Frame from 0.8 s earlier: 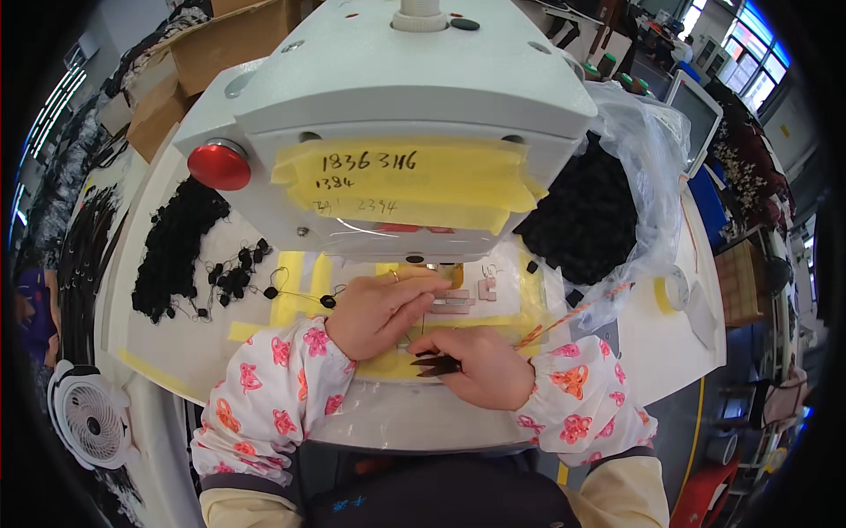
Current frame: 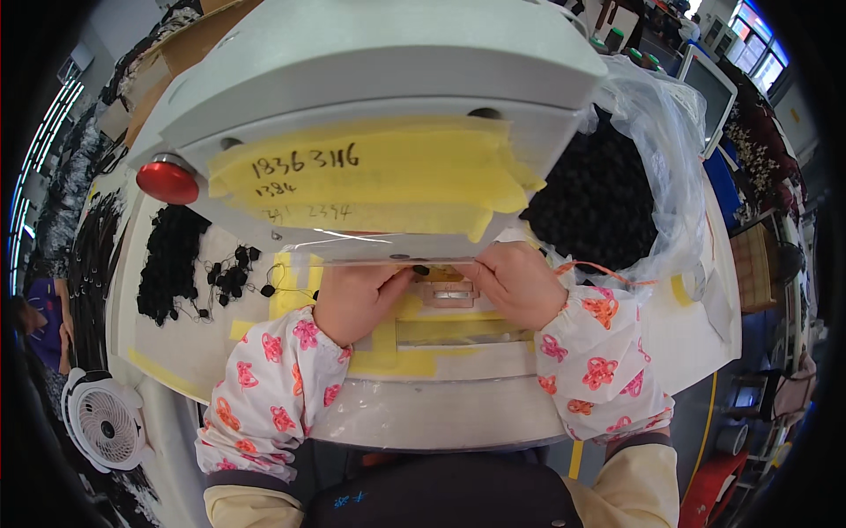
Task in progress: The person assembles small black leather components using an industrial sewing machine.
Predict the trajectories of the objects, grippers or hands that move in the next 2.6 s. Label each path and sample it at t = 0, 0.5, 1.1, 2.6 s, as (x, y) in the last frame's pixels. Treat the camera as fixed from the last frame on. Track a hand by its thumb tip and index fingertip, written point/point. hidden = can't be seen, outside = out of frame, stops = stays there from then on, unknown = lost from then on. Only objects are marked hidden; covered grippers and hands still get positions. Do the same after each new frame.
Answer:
right hand: (453, 267)/(454, 259) (442, 276)/(453, 271) (451, 278)/(460, 262) (452, 308)/(444, 281)

